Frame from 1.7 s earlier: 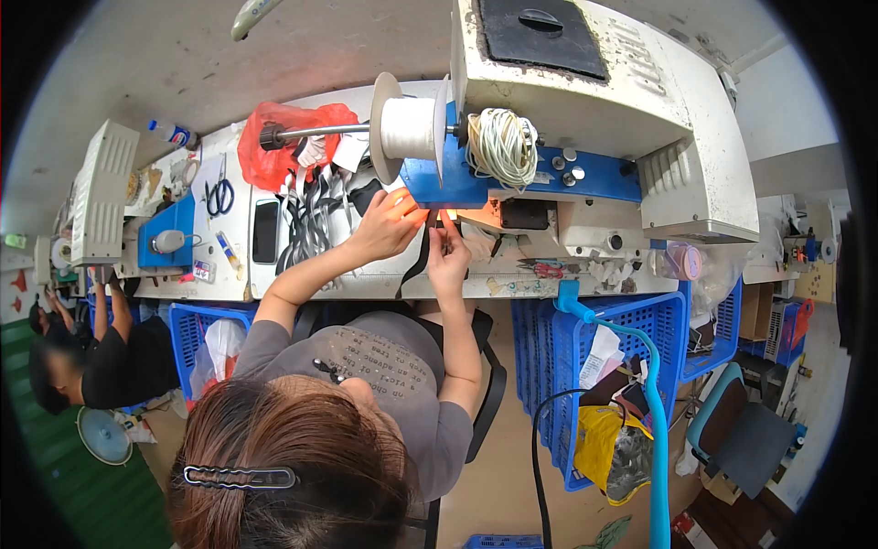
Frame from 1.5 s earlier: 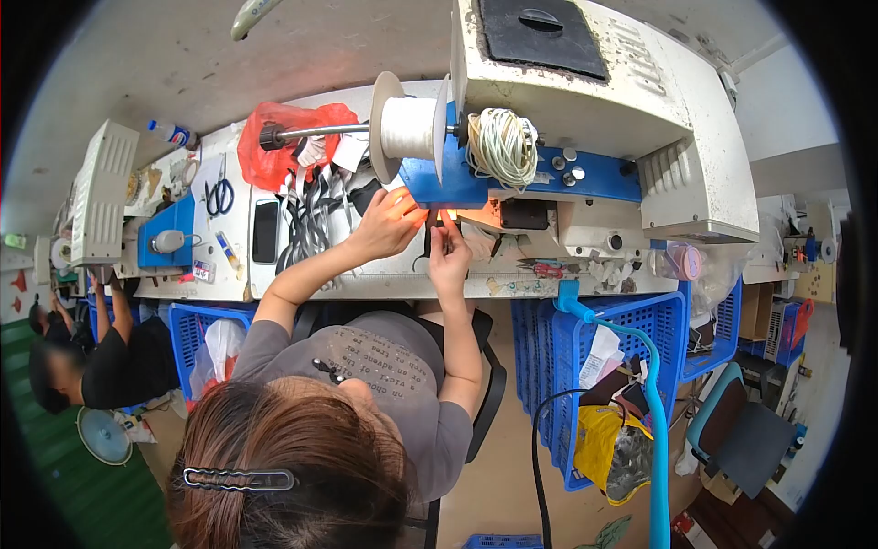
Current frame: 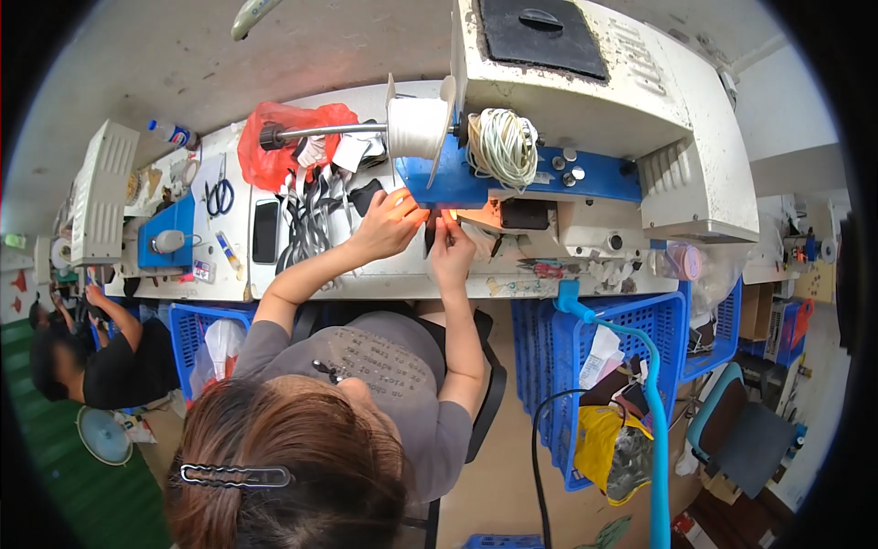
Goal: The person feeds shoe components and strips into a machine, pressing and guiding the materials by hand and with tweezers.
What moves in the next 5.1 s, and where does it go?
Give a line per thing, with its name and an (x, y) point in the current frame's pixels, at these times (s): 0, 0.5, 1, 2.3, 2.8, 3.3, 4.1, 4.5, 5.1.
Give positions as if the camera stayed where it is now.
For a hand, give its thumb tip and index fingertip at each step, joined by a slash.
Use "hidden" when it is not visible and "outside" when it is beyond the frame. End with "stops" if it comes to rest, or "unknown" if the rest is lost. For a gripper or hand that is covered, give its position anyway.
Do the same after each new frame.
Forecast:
red-handled thread snips: (449, 237) (446, 236) (447, 237) (425, 233) (425, 251) (424, 271) (398, 262) (395, 248) (404, 256)
black shoe strip with white backing: (429, 231) (428, 224) (430, 220) (394, 189) (399, 217) (384, 254) hidden hidden hidden
left hand: (416, 224)/(422, 213) (414, 226)/(420, 212) (414, 226)/(421, 213) (400, 172)/(406, 159) (388, 213)/(387, 208) (367, 250)/(368, 245) (294, 241)/(295, 233) (323, 333)/(324, 331) (346, 381)/(344, 392)
right hand: (437, 220)/(440, 212) (435, 220)/(441, 212) (436, 222)/(439, 211) (424, 238)/(435, 216) (426, 230)/(432, 225) (399, 262)/(403, 263) (403, 272)/(405, 254) (395, 263)/(401, 242) (429, 285)/(431, 274)

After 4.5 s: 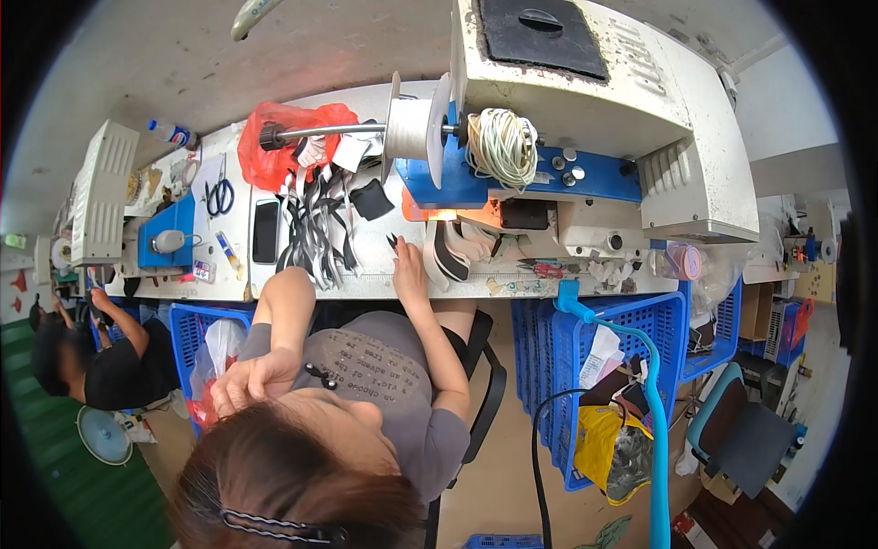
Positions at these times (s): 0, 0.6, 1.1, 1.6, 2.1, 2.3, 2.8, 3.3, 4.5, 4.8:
blue gooseneck phone holder: (658, 425) (658, 425) (658, 425) (658, 425) (658, 425) (658, 425) (658, 425) (668, 422) (723, 543) (750, 454)
left hand: (323, 331)/(323, 329) (346, 378)/(343, 389) (359, 403)/(353, 427) (375, 425)/(363, 461) (396, 413)/(379, 456) (387, 447)/(360, 527) unknown
right hand: (395, 261)/(401, 239) (429, 282)/(431, 271) (493, 304)/(496, 294) (515, 322)/(518, 309) (502, 319)/(499, 312) (449, 427)/(452, 428) (446, 409)/(468, 404) (442, 416)/(493, 416) unknown

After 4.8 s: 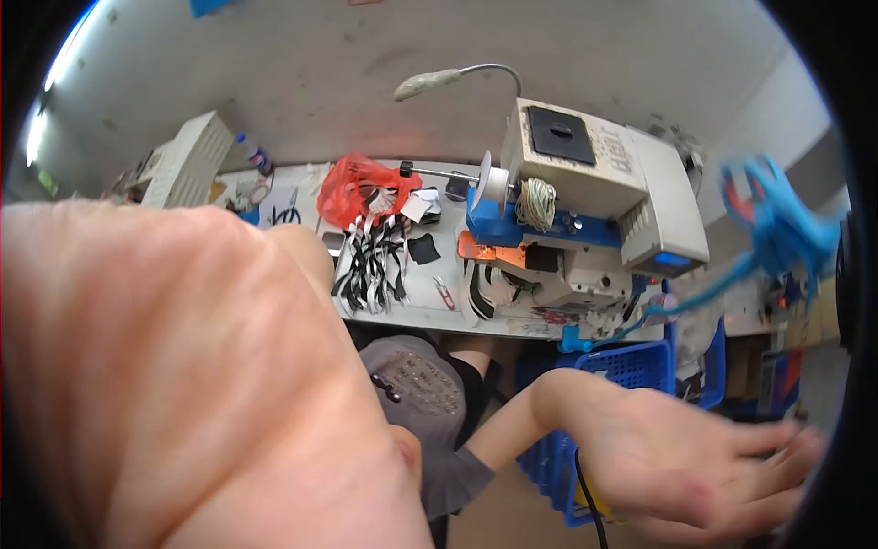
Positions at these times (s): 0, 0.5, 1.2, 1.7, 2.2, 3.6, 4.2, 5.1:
blue gooseneck phone holder: (702, 296) (702, 296) (702, 296) (702, 296) (702, 296) (702, 296) (642, 320) (654, 304)
left hand: (245, 362)/(226, 332) (215, 501)/(195, 522) (417, 367)/(428, 378) (361, 368)/(359, 372) (408, 377)/(415, 374) (451, 347)/(446, 339) (593, 353)/(616, 323) (621, 341)/(622, 341)

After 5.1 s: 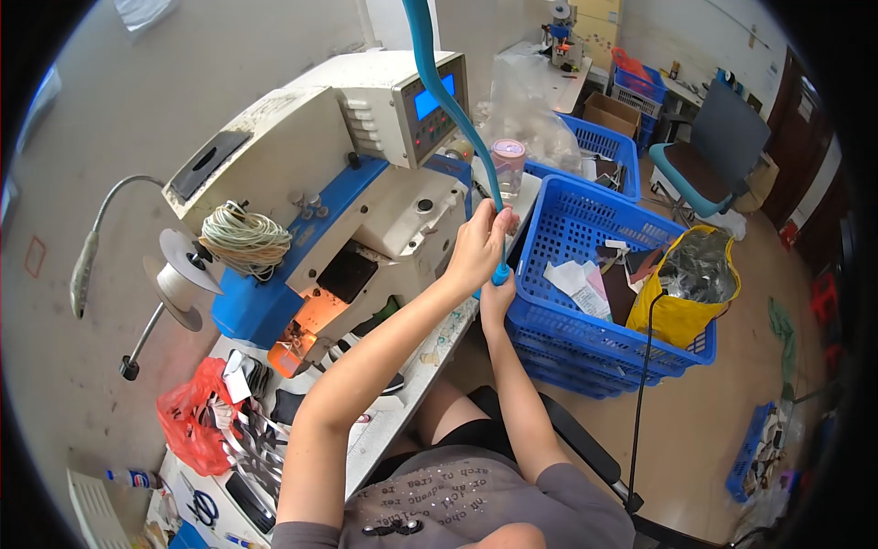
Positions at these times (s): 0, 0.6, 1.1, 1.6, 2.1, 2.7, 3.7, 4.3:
blue gooseneck phone holder: (457, 115) (457, 114) (455, 109) (454, 107) (449, 107) (437, 107) (469, 110) (433, 31)
left hand: (507, 210)/(509, 211) (504, 211)/(506, 213) (504, 210)/(503, 210) (504, 209)/(502, 211) (499, 204)/(497, 206) (498, 208)/(500, 210) (537, 229)/(537, 234) (547, 204)/(546, 207)
right hand: (485, 266)/(492, 271) (486, 262)/(494, 275) (483, 260)/(492, 269) (483, 258)/(493, 266) (481, 253)/(490, 263) (479, 267)/(488, 282) (512, 307)/(522, 317) (521, 319)/(528, 313)

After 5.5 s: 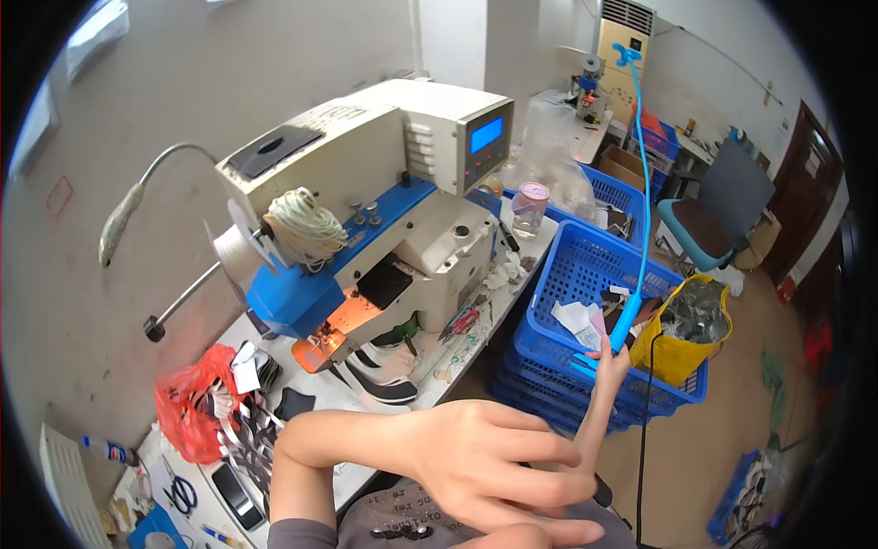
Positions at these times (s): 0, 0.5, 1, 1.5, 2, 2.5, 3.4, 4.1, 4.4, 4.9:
red-handled thread snips: (365, 418) (365, 418) (365, 418) (365, 418) (365, 418) (365, 418) (365, 418) (334, 420) (334, 420) (349, 427)
blue gooseneck phone holder: (646, 185) (611, 176) (575, 171) (583, 154) (590, 177) (589, 177) (590, 218) stops
left hand: (562, 503)/(596, 527) (473, 438)/(469, 443) (345, 400)/(346, 398) (357, 392)/(358, 391) (382, 386)/(385, 387) (404, 385)/(408, 384) (422, 469)/(422, 466) (381, 497)/(379, 499) (334, 458)/(332, 458) (365, 454)/(357, 446)
right hand: (606, 335)/(604, 340) (594, 271)/(593, 278) (584, 239)/(586, 244) (602, 220)/(605, 218) (594, 259)/(611, 244) (585, 253)/(602, 243) (538, 216)/(538, 210) (358, 437)/(346, 424) (355, 430)/(347, 420) (363, 425)/(351, 420)

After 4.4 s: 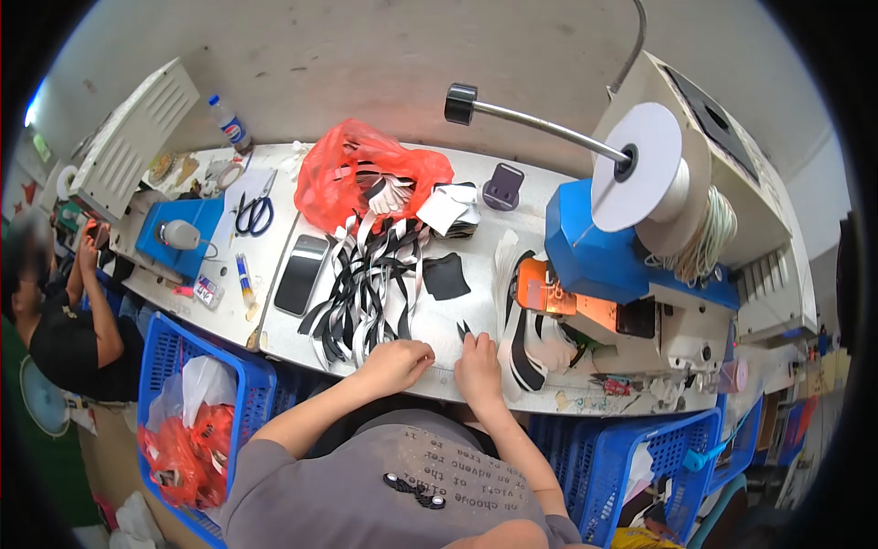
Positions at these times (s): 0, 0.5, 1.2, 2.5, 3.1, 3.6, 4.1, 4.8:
red-handled thread snips: (464, 332) (474, 361) (519, 364) (567, 328) (569, 319) (576, 321) (579, 325) (590, 332)
curved black shoe strip: (521, 357) (521, 357) (519, 329) (547, 332) (549, 328) (550, 323) (557, 327) (560, 321)
left hand: (429, 364)/(427, 359) (450, 386)/(454, 372) (493, 349)/(496, 341) (531, 333)/(549, 309) (532, 327)/(551, 305) (527, 323)/(554, 296) stops
right hand: (466, 357)/(470, 343) (483, 371)/(480, 356) (510, 360)/(517, 355) (553, 324)/(561, 302) (560, 315)/(562, 297) (566, 319)/(572, 304) (574, 327)/(575, 305) (592, 342)/(590, 317)

